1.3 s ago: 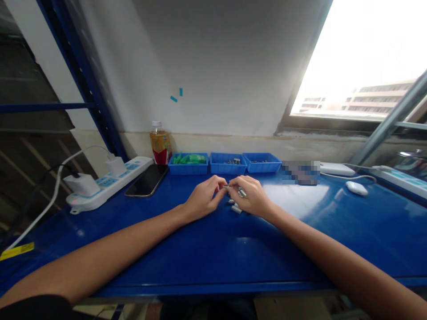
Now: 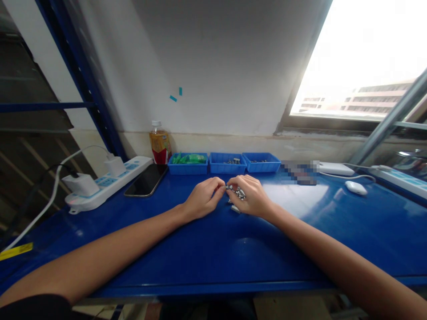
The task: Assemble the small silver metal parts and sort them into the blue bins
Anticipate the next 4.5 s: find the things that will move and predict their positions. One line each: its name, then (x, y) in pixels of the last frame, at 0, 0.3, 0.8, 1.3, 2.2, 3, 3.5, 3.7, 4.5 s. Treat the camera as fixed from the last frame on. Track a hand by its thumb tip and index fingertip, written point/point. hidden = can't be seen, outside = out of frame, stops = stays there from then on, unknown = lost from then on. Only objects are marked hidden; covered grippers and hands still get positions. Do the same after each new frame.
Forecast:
right hand: (230, 191)/(228, 188) (230, 189)/(230, 189) (229, 190)/(228, 188) (230, 186)/(229, 189) (224, 188)/(225, 187) (227, 189)/(226, 188) (228, 188)/(228, 185) (227, 190)/(226, 189) (252, 169)/(254, 168)

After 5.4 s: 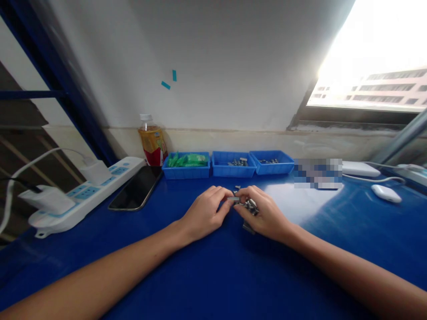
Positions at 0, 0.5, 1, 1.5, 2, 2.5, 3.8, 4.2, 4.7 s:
left hand: (233, 202)/(235, 201) (234, 206)/(234, 198) (232, 200)/(229, 209) (231, 204)/(235, 201) (231, 204)/(236, 202) (232, 202)/(235, 201) (232, 201)/(232, 205) (232, 205)/(233, 200) (233, 205)/(234, 196)
right hand: (237, 205)/(238, 202) (239, 202)/(240, 206) (237, 206)/(237, 205) (239, 208)/(244, 211) (238, 208)/(244, 211) (238, 204)/(239, 203) stops

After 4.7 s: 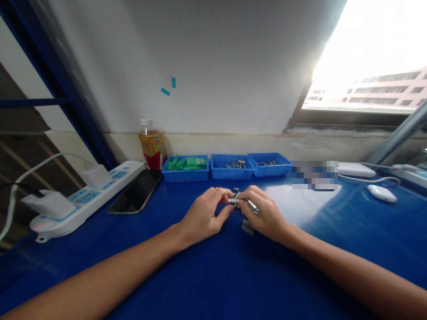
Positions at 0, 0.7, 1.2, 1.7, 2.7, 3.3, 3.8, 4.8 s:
silver metal sleeve: (234, 201) (233, 202) (236, 195) (246, 164) hidden hidden hidden hidden
left hand: (232, 206)/(233, 198) (232, 204)/(233, 201) (231, 203)/(234, 203) (232, 213)/(234, 208) (236, 196)/(228, 198) (237, 201)/(234, 198) stops
right hand: (240, 202)/(238, 204) (238, 204)/(237, 204) (241, 198)/(241, 198) (247, 164)/(249, 164) (233, 203)/(236, 202) (238, 203)/(237, 205) stops

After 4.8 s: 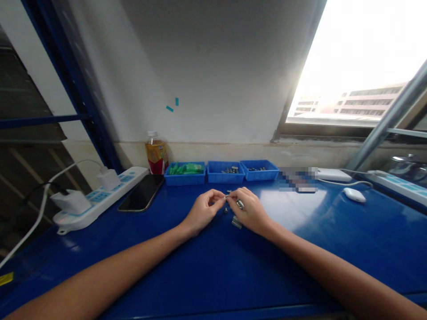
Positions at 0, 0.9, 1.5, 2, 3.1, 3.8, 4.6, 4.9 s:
small silver screw: (226, 196) (226, 197) (226, 197) (226, 198) (227, 197) (227, 197) (257, 166) hidden
left hand: (227, 199)/(226, 199) (227, 199)/(225, 201) (228, 200)/(226, 199) (226, 198)/(227, 203) (228, 200)/(228, 201) (228, 201)/(228, 201) (227, 216)/(229, 219) (226, 206)/(225, 205)
right hand: (230, 200)/(229, 202) (230, 200)/(230, 202) (230, 199)/(231, 203) (230, 202)/(228, 201) (230, 198)/(231, 204) (230, 198)/(232, 205) (258, 165)/(259, 167) (240, 191)/(238, 188)

